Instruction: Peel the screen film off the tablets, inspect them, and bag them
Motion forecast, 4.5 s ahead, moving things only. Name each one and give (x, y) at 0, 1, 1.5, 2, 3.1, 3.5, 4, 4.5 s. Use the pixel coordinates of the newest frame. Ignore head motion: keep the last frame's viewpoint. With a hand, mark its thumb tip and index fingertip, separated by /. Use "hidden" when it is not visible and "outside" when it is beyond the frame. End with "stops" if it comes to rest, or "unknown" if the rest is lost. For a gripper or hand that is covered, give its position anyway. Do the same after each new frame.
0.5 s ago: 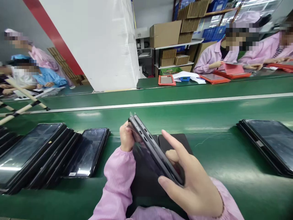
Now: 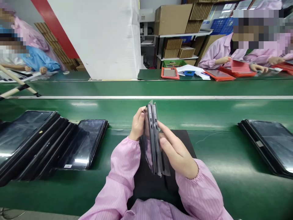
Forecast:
pair of dark gray tablets with screen film: (153, 139) (156, 142) (156, 148) (157, 145) (161, 152) (159, 153) (160, 155) (162, 160)
left hand: (142, 113)/(149, 110) (144, 115)/(150, 112) (144, 118)/(151, 115) (144, 116)/(152, 113) (145, 121)/(151, 117) (144, 121)/(151, 117) (145, 122)/(153, 119) (148, 127)/(155, 123)
right hand: (160, 136)/(152, 120) (153, 163)/(155, 123) (161, 150)/(153, 123) (158, 157)/(157, 120) (163, 157)/(157, 125) (167, 152)/(156, 126) (162, 162)/(156, 127) (161, 166)/(154, 131)

